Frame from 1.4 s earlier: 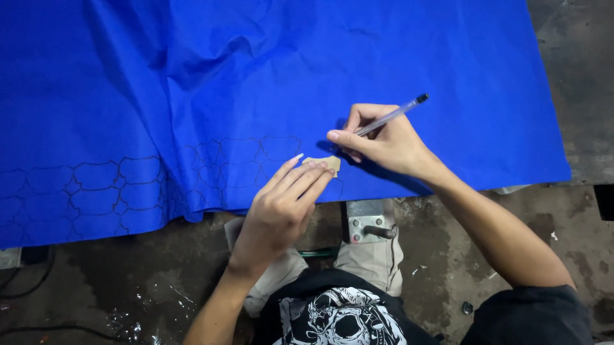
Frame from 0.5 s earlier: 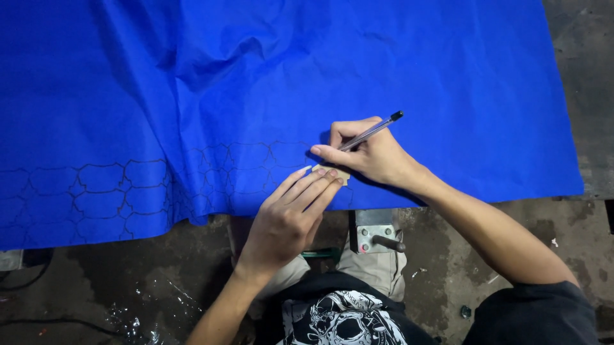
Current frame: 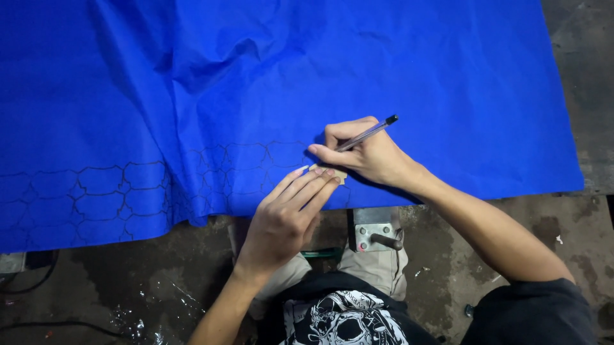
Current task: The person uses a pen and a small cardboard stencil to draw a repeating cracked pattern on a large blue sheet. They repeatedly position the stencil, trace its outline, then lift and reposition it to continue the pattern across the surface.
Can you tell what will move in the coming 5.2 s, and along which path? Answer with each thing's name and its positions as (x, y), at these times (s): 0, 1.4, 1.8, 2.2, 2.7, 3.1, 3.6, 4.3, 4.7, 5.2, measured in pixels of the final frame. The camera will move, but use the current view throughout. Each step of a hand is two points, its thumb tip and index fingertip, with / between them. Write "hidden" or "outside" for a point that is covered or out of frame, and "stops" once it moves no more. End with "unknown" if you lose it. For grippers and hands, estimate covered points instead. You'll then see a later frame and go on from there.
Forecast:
clear ballpoint pen with black end: (358, 140) (371, 130) (353, 136) (359, 137) (342, 138) (364, 131) (419, 149) (370, 170) (367, 167) (365, 168)
small cardboard stencil: (330, 174) (332, 174) (333, 177) (334, 177) (331, 177) (333, 176) (330, 172) (316, 174) stops
left hand: (321, 198)/(341, 177) (318, 199)/(342, 179) (318, 198)/(341, 180) (316, 198)/(340, 179) (318, 199)/(341, 179) (316, 198)/(341, 179) (324, 174)/(323, 178) (321, 171)/(326, 158) (321, 178)/(321, 162) (321, 177)/(323, 164)
right hand: (311, 148)/(334, 159) (331, 145)/(358, 156) (312, 149)/(339, 162) (319, 150)/(344, 161) (306, 150)/(336, 163) (326, 148)/(353, 158) (363, 138)/(361, 126) (325, 185)/(320, 177) stops

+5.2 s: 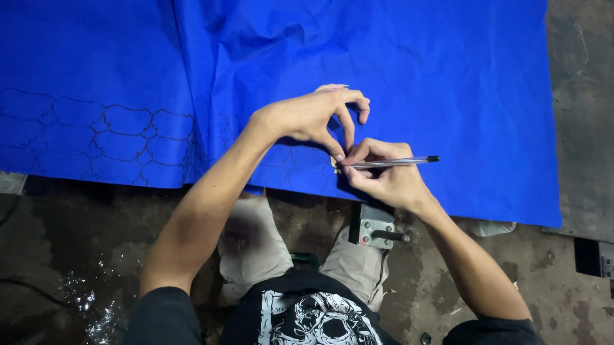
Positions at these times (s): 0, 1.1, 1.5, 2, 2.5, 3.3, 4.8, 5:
clear ballpoint pen with black end: (389, 163) (402, 174) (405, 173) (402, 174) (401, 175) (400, 173) (395, 164) (393, 164)
small cardboard stencil: (336, 163) (354, 165) (354, 166) (354, 165) (355, 165) (353, 165) (336, 165) (337, 165)
left hand: (343, 165)/(347, 153) (347, 163)/(351, 158) (347, 162)/(351, 156) (348, 161)/(350, 156) (337, 167)/(353, 155) (335, 166)/(350, 156) (339, 165)/(351, 143) (336, 165)/(354, 133)
right hand: (345, 168)/(346, 165) (370, 170)/(373, 162) (374, 165)/(374, 159) (373, 166)/(373, 161) (373, 166)/(373, 162) (371, 165)/(372, 161) (351, 170)/(348, 166) (345, 168)/(353, 169)

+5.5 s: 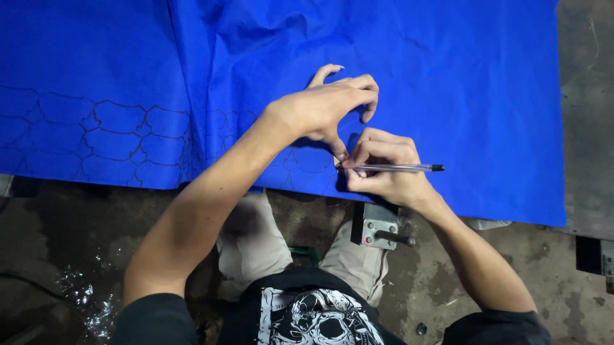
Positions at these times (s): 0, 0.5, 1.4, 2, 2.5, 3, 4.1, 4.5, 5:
clear ballpoint pen with black end: (393, 168) (392, 165) (392, 166) (392, 166) (391, 166) (396, 162) (412, 172) stops
small cardboard stencil: (338, 161) (338, 161) (337, 161) (338, 161) (338, 160) (339, 162) (360, 162) (355, 163) (354, 161)
left hand: (340, 167)/(361, 122) (337, 165)/(362, 121) (336, 165)/(360, 121) (337, 165)/(361, 120) (337, 164)/(361, 121) (338, 162)/(362, 119) (352, 162)/(354, 157) (351, 168)/(336, 153) (351, 165)/(334, 158)
right hand: (338, 166)/(358, 174) (338, 164)/(358, 173) (339, 170)/(361, 179) (339, 172)/(361, 179) (340, 168)/(363, 176) (343, 163)/(359, 169) (376, 165)/(378, 162) (371, 169)/(378, 167) (370, 169)/(377, 167)

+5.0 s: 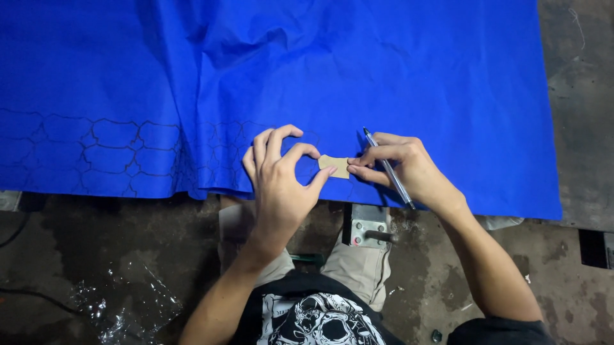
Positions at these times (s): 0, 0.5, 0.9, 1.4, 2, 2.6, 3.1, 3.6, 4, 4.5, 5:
clear ballpoint pen with black end: (389, 169) (391, 127) (372, 132) (365, 132) (368, 133) (370, 134) (371, 135) (375, 134) (375, 137) (419, 117) (420, 154)
small cardboard stencil: (335, 166) (337, 167) (336, 170) (337, 171) (338, 172) (338, 172) (338, 172) (338, 171) (338, 171) (339, 168) (324, 145)
left hand: (333, 170)/(315, 164) (335, 172)/(315, 150) (334, 175)/(316, 150) (334, 175)/(313, 158) (332, 174)/(312, 158) (334, 175)/(312, 156) (334, 175)/(313, 158) (336, 173)/(316, 160) (335, 174)/(320, 161) (336, 171)/(319, 163) (318, 154)/(310, 150)
right hand: (351, 172)/(357, 170) (369, 105)/(353, 134) (331, 157)/(332, 144) (328, 156)/(333, 147) (327, 157)/(340, 150) (328, 156)/(345, 151) (328, 157)/(344, 152) (333, 154)/(346, 151) (332, 157)/(348, 153) (371, 118)/(379, 121) (375, 164)/(379, 155)

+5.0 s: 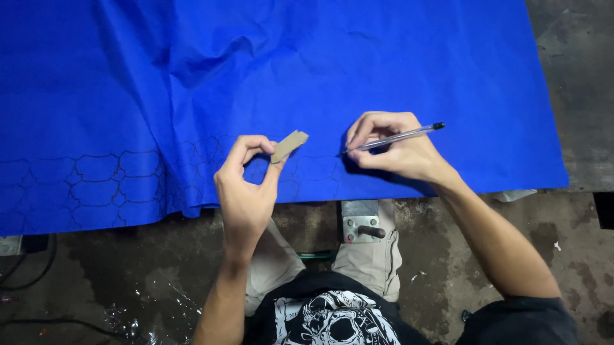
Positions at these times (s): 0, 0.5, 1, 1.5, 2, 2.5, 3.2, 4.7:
clear ballpoint pen with black end: (391, 140) (389, 140) (391, 142) (391, 141) (389, 141) (400, 130) (372, 141) (359, 142)
small cardboard stencil: (289, 147) (299, 145) (301, 147) (299, 147) (298, 147) (291, 144) (324, 149) (316, 142)
left hand: (285, 156)/(273, 153) (298, 149)/(292, 143) (298, 148)/(294, 147) (297, 149)/(292, 147) (295, 150)/(291, 147) (291, 145)/(277, 129) (322, 143)/(327, 136) (301, 164)/(297, 106)
right hand: (347, 157)/(350, 148) (344, 159)/(351, 153) (343, 155)/(354, 154) (342, 157)/(354, 156) (342, 158)/(353, 156) (352, 143)/(360, 137) (329, 161)/(330, 138) (327, 151)/(323, 140)

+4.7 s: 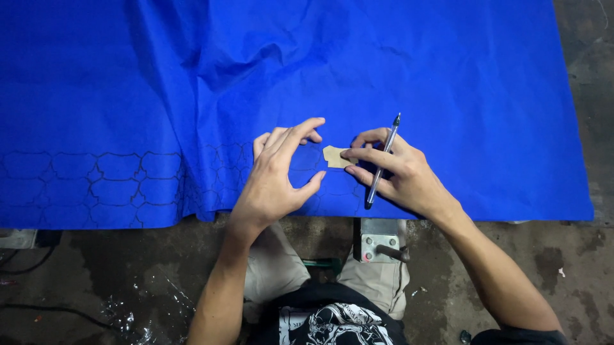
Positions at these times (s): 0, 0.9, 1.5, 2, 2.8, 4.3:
left hand: (322, 178)/(324, 122) (320, 176)/(327, 125) (323, 176)/(324, 120) (323, 176)/(324, 122) (339, 171)/(338, 126) (338, 171)/(331, 121)

